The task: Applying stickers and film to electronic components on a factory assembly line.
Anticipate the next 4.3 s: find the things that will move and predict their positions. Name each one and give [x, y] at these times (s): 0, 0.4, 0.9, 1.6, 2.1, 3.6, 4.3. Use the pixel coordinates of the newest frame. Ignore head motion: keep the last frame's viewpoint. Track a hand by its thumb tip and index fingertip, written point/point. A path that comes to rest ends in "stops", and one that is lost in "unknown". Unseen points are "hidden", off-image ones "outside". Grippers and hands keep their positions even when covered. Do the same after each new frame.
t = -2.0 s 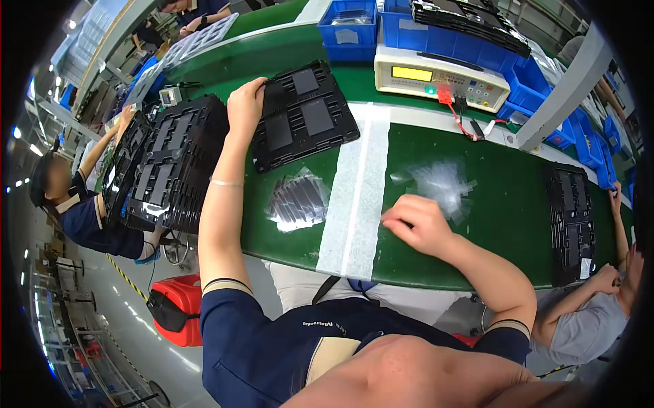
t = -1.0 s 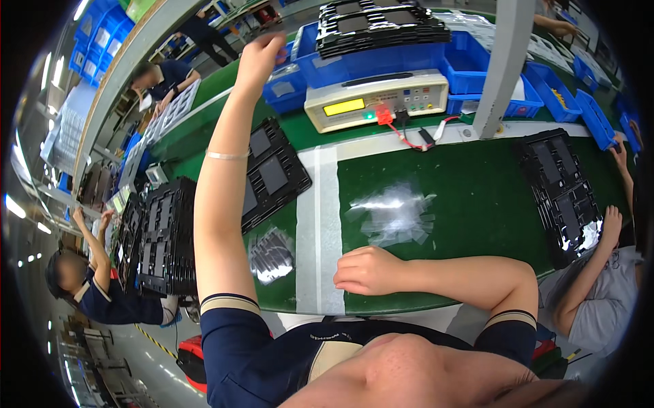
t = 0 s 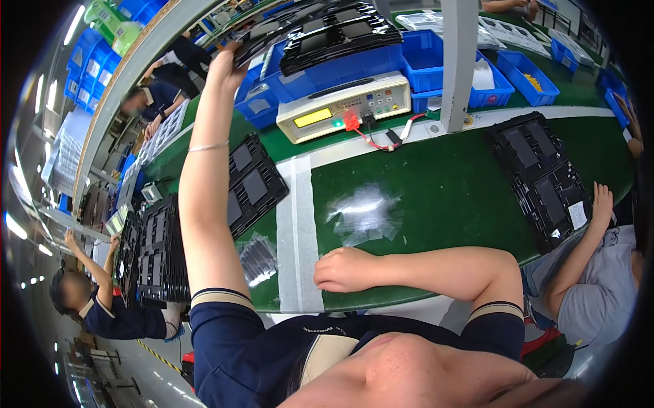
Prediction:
black plastic battery tray: [281, 26] [198, 138] [238, 184] [234, 187] [237, 194] stops
flat black battery: hidden [214, 121] [258, 176] [256, 184] stops
clear sheet of black stickers: hidden hidden hidden hidden [272, 254] [307, 255] [303, 265]
left hand: [236, 40]/[238, 42] [167, 172]/[164, 159] [215, 210]/[212, 197] [254, 228]/[239, 203] [262, 273]/[264, 234] [292, 243]/[296, 242] [298, 258]/[299, 253]
right hand: [322, 288]/[324, 283] [325, 287]/[327, 283] [331, 285]/[331, 282] [332, 281]/[330, 277] [330, 250]/[329, 246] [297, 246]/[297, 236] [304, 252]/[305, 247]

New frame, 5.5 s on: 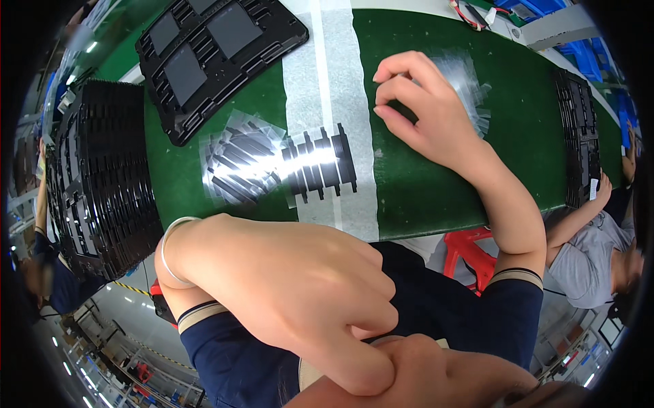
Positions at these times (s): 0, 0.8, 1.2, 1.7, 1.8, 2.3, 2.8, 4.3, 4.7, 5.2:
flat black battery: [234, 30] [234, 30] [234, 25] [306, 44] [344, 98] [351, 144] [361, 170] [364, 174] [358, 152] [361, 155]
left hand: [348, 357]/[338, 345] [320, 186]/[297, 188] [242, 40]/[230, 25] [272, 76]/[283, 50] [316, 130]/[330, 104] [341, 153]/[353, 148] [354, 179]/[375, 185] [356, 174]/[357, 193] [353, 168]/[375, 164] [355, 168]/[373, 173]
right hand: [386, 107]/[392, 101] [385, 114]/[391, 107] [379, 120]/[385, 113] [381, 100]/[367, 105] [395, 81]/[375, 104] [371, 139]/[391, 139] [420, 128]/[368, 108] [385, 147]/[395, 147] [391, 149]/[382, 87] [382, 149]/[370, 105]

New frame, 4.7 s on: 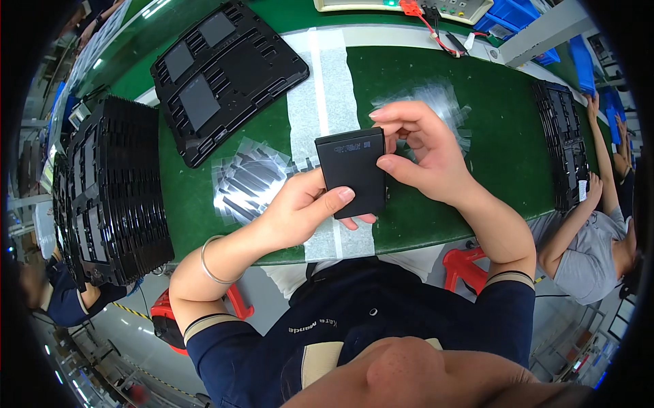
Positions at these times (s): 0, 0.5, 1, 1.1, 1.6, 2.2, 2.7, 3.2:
flat black battery: [353, 173] [355, 176] [325, 148] [318, 141] [332, 176] [393, 173] [388, 169] [383, 169]
clear sheet of black stickers: [307, 167] [307, 167] [307, 167] [307, 167] [307, 167] [307, 167] [322, 182] [321, 180]
left hand: [349, 187]/[368, 185] [350, 188]/[366, 192] [320, 158]/[346, 155] [310, 151]/[336, 143] [322, 184]/[357, 173] [326, 226]/[337, 191] [320, 236]/[336, 197] [323, 230]/[337, 200]
right hand: [380, 170]/[371, 117] [373, 170]/[362, 133] [375, 160]/[361, 124] [370, 161]/[355, 140] [380, 220]/[332, 178] [429, 191]/[406, 162] [426, 197]/[411, 167] [422, 197]/[410, 168]

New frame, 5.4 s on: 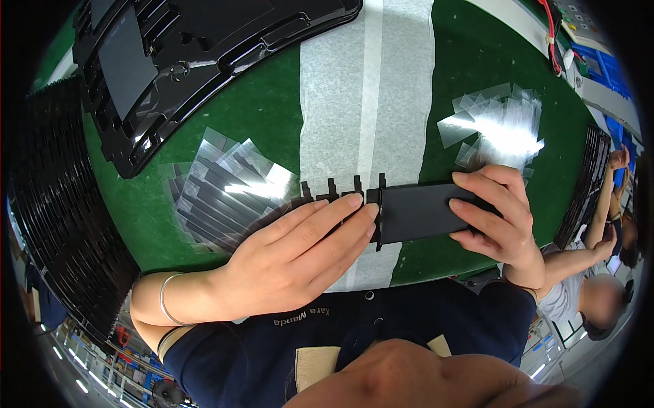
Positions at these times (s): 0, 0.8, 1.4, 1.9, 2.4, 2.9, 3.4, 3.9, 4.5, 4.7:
flat black battery: [433, 210] [433, 210] [428, 208] [427, 206] [425, 200] [421, 272] [373, 317] [371, 324] [375, 323] [376, 318]
clear sheet of black stickers: [342, 209] [342, 209] [339, 210] [338, 214] [340, 217] [438, 213] [404, 271] [392, 284] [400, 310] [483, 324]
left hand: [334, 252]/[357, 228] [334, 251]/[358, 228] [322, 258]/[358, 224] [329, 254]/[366, 234] [338, 282]/[367, 270] [356, 281]/[360, 263] [360, 316]/[362, 297] [365, 322]/[367, 305] [372, 319]/[375, 306] [371, 322]/[384, 309]
right hand: [457, 236]/[458, 201] [457, 235]/[458, 201] [456, 232]/[456, 197] [459, 235]/[450, 210] [429, 224]/[442, 187] [430, 276]/[438, 247] [421, 334]/[436, 314] [435, 308]/[439, 302] [441, 315]/[438, 313] [495, 333]/[492, 317]

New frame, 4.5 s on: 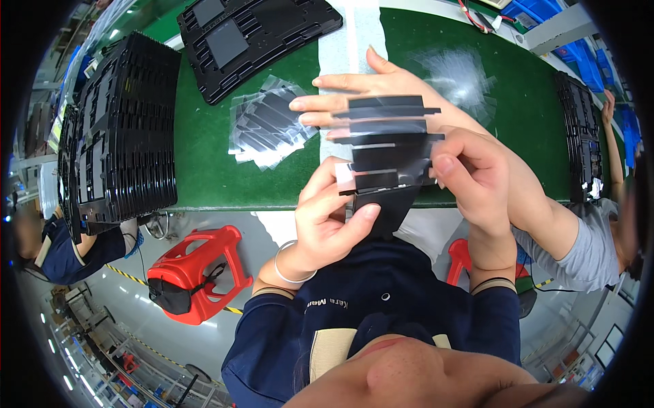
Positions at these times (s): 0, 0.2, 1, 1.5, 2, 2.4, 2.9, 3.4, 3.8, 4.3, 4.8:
flat black battery: [382, 211] [388, 235] [343, 266] [354, 235] [407, 191] [409, 192] [412, 197] [416, 195] [422, 200] [414, 182] [391, 191]
clear sheet of black stickers: [386, 143] [467, 146] [365, 178] [379, 162] [387, 157] stops
left hand: [378, 206]/[377, 181] [384, 241]/[394, 220] [338, 269]/[345, 255] [343, 235]/[338, 213] [388, 189]/[389, 168] [383, 194]/[386, 177] [374, 190]/[377, 178] [384, 190]/[385, 181] [390, 188]/[386, 181] [438, 213]/[405, 148] [378, 195]/[384, 177]
right hand: [430, 160]/[432, 171] [503, 185]/[492, 175] [402, 185]/[406, 165] [388, 183]/[406, 168] [405, 196]/[409, 183] [409, 200]/[411, 181] [407, 201]/[410, 184] [411, 200]/[413, 183] [406, 201]/[421, 187] [402, 181]/[419, 170] [415, 192]/[425, 166]

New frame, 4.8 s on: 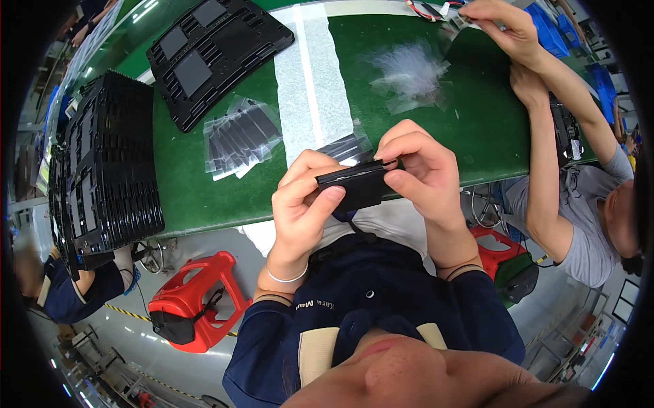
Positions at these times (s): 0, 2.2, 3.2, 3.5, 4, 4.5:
flat black battery: [355, 186] [353, 179] [357, 177] [353, 177] [354, 187] [336, 184]
clear sheet of black stickers: hidden [411, 74] [411, 74] [411, 74] [411, 74] [423, 110]
left hand: [343, 191]/[347, 174] [336, 193]/[352, 193] [342, 188]/[352, 187] [343, 190]/[351, 189] [344, 195]/[352, 187] [327, 194]/[342, 188]
right hand: [377, 182]/[382, 156] [366, 191]/[350, 134] [374, 135]/[371, 148] [365, 146]/[371, 146] [376, 171]/[362, 150] [427, 177]/[425, 123]

